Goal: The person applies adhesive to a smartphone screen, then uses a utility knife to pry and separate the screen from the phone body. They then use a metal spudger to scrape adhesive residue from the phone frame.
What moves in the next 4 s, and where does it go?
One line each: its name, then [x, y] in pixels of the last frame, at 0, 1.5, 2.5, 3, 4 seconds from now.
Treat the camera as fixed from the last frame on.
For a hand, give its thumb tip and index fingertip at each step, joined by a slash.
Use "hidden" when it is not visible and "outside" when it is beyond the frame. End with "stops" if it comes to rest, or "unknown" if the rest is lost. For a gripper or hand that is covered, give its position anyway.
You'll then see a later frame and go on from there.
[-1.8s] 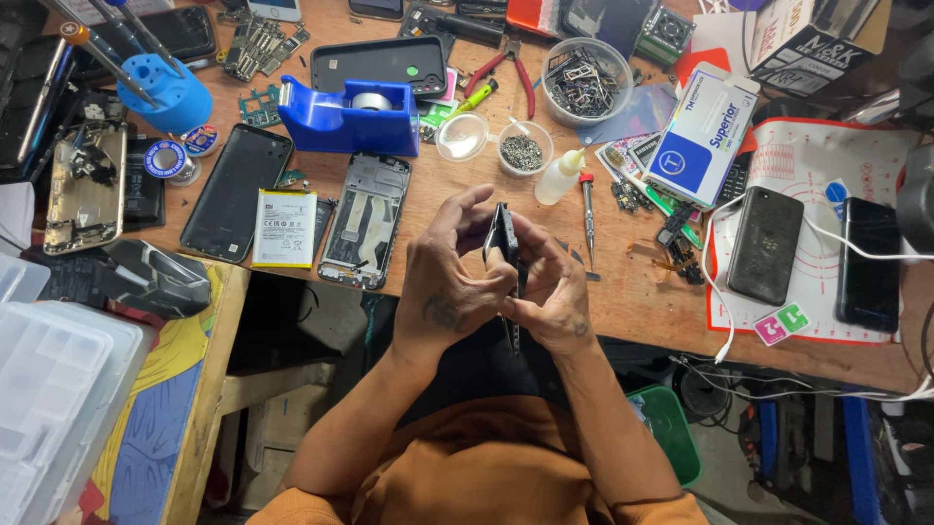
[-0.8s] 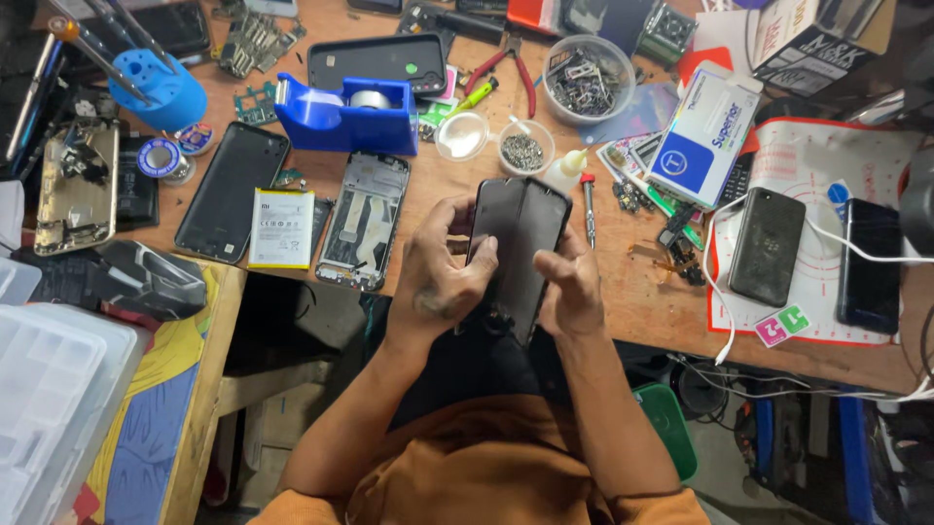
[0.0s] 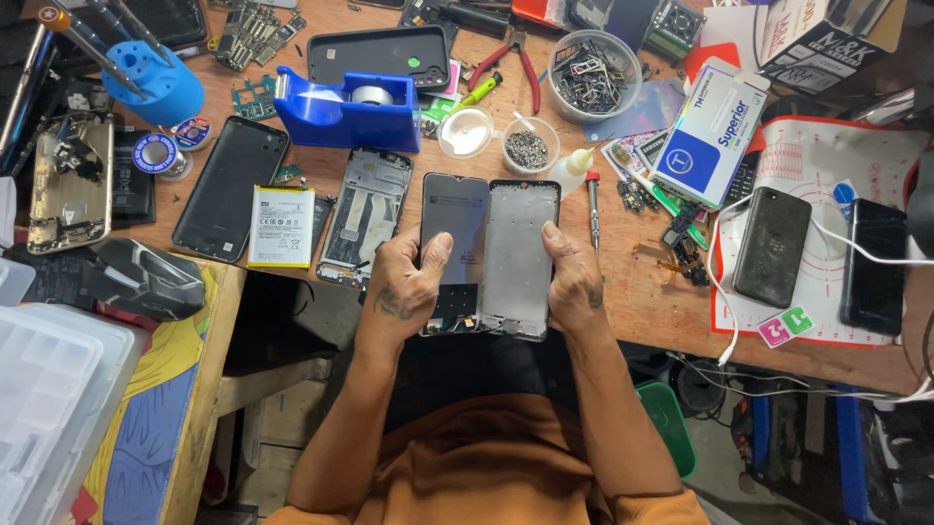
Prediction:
phone screen panel with flex cable: [454, 254] [477, 238] [455, 267] [450, 278] [442, 275]
silver phone frame with black rim: [520, 260] [535, 253] [524, 273] [519, 280] [513, 277]
left hand: [447, 234]/[455, 252] [504, 323]/[492, 302] [455, 269]/[466, 279] [440, 266]/[459, 283] [427, 267]/[451, 277]
right hand: [551, 228]/[514, 223] [547, 231]/[532, 222] [528, 244]/[518, 231] stops

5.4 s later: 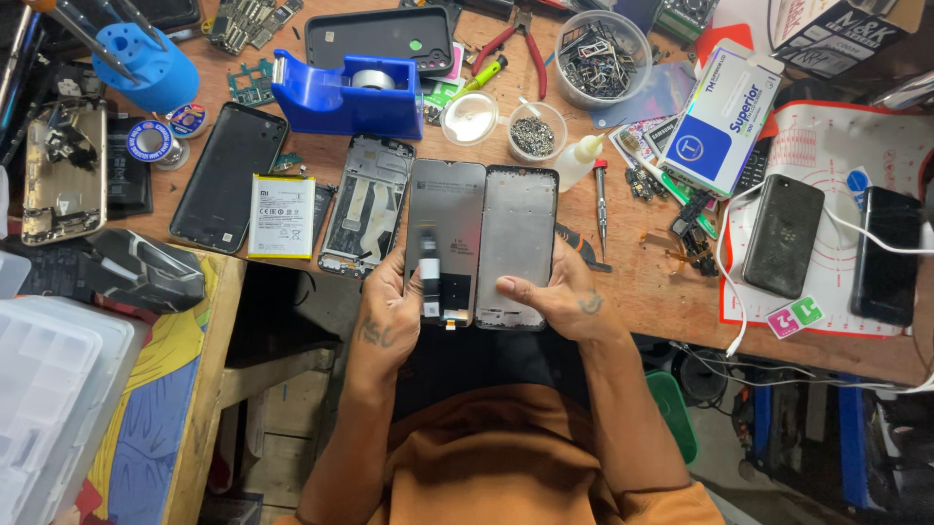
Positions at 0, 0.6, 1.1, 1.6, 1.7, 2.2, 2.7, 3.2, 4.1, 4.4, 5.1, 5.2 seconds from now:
phone screen panel with flex cable: [445, 242] [441, 244] [392, 240] [367, 230] [375, 231] [483, 261] [691, 389] [653, 422] [616, 446] stops
silver phone frame with black rim: [518, 246] [511, 243] [522, 240] [485, 240] [478, 243] [477, 261] stops
thin metal tweezers (spudger): hidden hidden hidden [579, 267] [579, 267] [579, 267] [579, 267] [579, 267] [579, 267] [579, 267] [573, 286] [580, 304]
left hand: [430, 262]/[436, 230] [430, 265]/[445, 269] [371, 250]/[391, 248] [345, 260]/[360, 228] [362, 262]/[374, 233] [481, 307]/[496, 288] [694, 430]/[701, 418] [647, 419]/[665, 408] [626, 430]/[640, 414] [517, 347]/[514, 329] [481, 340]/[472, 325] [483, 342]/[474, 326]
right hand: [501, 285]/[504, 234] [507, 283]/[497, 232] [520, 276]/[527, 212] [480, 276]/[511, 206] [480, 274]/[509, 208] [552, 307]/[539, 278] [726, 445]/[727, 439] [684, 446]/[690, 452] [694, 417]/[695, 407] [600, 317]/[604, 306] [568, 299]/[588, 281] [566, 311]/[579, 292]

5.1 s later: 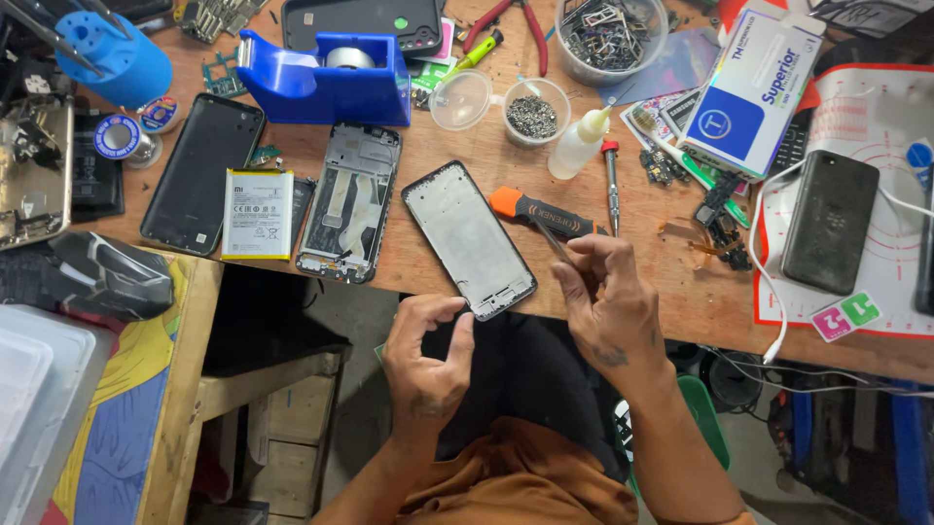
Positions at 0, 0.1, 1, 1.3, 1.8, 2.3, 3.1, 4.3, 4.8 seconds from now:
thin metal tweezers (spudger): [563, 254] [571, 273] [573, 321] [575, 348] [574, 349] [564, 346] [566, 326] [597, 311] [582, 344]
left hand: [467, 318]/[456, 302] [468, 319]/[457, 302] [502, 286]/[504, 253] [501, 287]/[503, 254] [505, 287]/[502, 255] [504, 294]/[506, 256] [503, 292]/[505, 258] [520, 285]/[519, 275] [510, 278]/[509, 270]
right hand: [561, 271]/[582, 250] [559, 284]/[572, 263] [564, 319]/[570, 311] [554, 322]/[568, 321] [552, 322]/[569, 328] [547, 318]/[560, 328] [539, 298]/[552, 302] [568, 297]/[575, 295] [558, 318]/[569, 314]

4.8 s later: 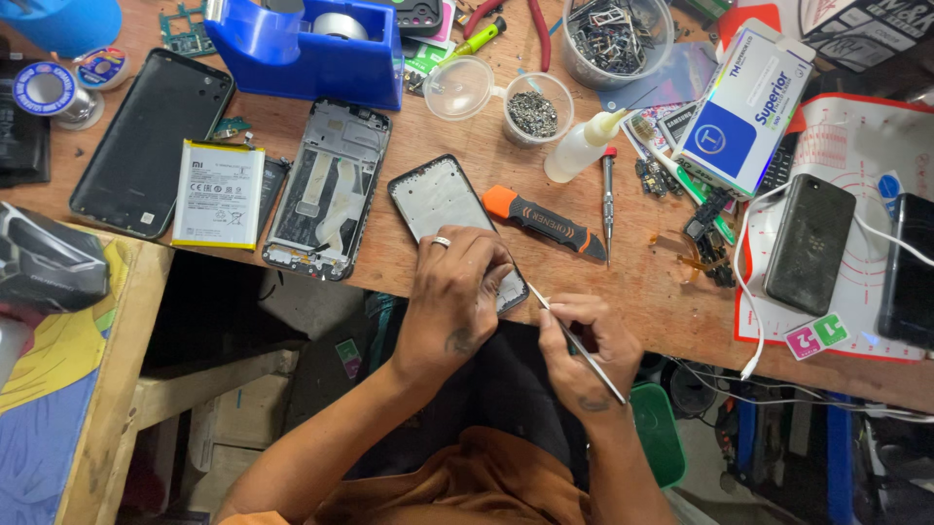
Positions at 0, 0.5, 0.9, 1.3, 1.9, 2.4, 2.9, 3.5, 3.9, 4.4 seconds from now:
thin metal tweezers (spudger): [575, 343] [569, 343] [546, 336] [543, 330] [542, 327] [537, 312] [585, 297] [573, 320] [562, 317] [552, 321]
left hand: [504, 269]/[503, 261] [510, 282]/[502, 278] [510, 284]/[502, 281] [508, 280]/[497, 278] [506, 284]/[497, 278] [498, 283]/[487, 289] [499, 278]/[492, 274] [498, 260]/[511, 253] [488, 253]/[492, 247] [479, 273]/[486, 269]
right hand: [546, 314]/[559, 311] [541, 309]/[554, 314] [527, 303]/[539, 316] [521, 295]/[532, 308] [520, 294]/[531, 304] [513, 278]/[521, 284] [552, 277]/[559, 274] [543, 299]/[552, 299] [536, 292]/[544, 294] [524, 289]/[536, 297]

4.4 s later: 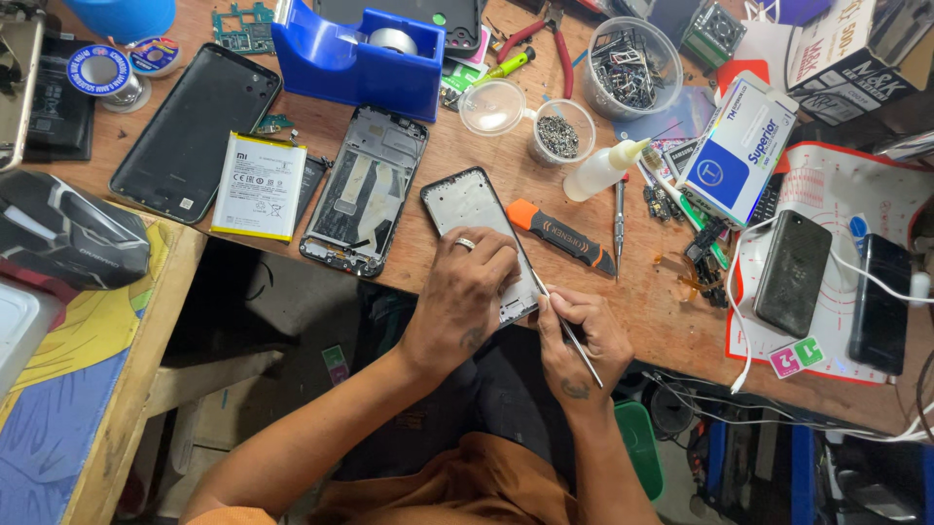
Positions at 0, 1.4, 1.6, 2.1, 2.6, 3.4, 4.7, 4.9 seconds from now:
thin metal tweezers (spudger): [568, 328] [558, 324] [554, 314] [550, 292] [586, 284] [576, 302] [561, 313] [559, 310]
left hand: [501, 279]/[510, 276] [494, 275]/[506, 276] [495, 276]/[505, 277] [508, 273]/[508, 270] [505, 263]/[505, 263] [510, 246]/[522, 242] [482, 178]/[482, 188] [510, 236]/[511, 234]
right hand: [542, 297]/[554, 305] [536, 294]/[546, 300] [532, 284]/[542, 290] [528, 269]/[538, 265] [553, 262]/[561, 259] [547, 285]/[555, 279] [538, 283]/[549, 284] [535, 284]/[551, 287]

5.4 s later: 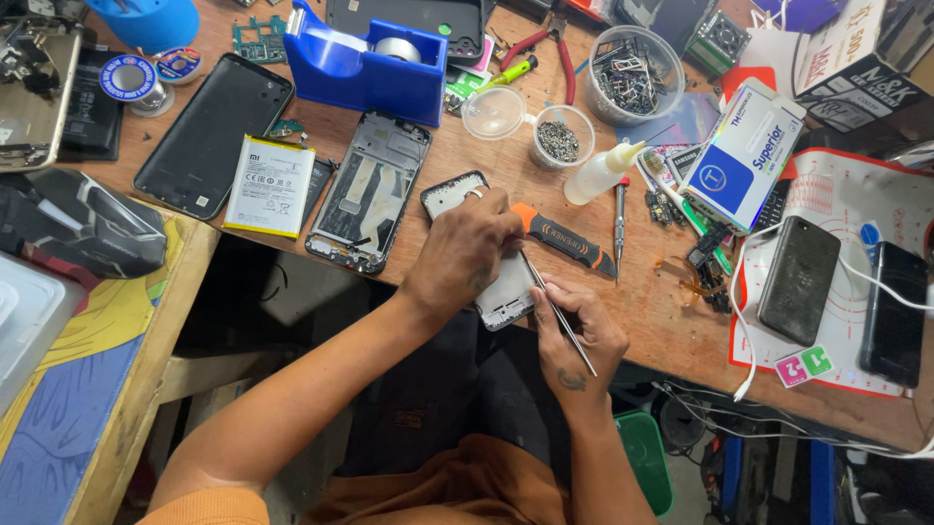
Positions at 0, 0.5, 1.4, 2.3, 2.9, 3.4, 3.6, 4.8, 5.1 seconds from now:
thin metal tweezers (spudger): [559, 314] [559, 308] [560, 315] [558, 324] [543, 312] stops
left hand: [514, 238]/[510, 241] [518, 233]/[508, 227] [457, 243]/[425, 269] [482, 273]/[452, 225] [487, 273]/[468, 225] [485, 270]/[478, 232] stops

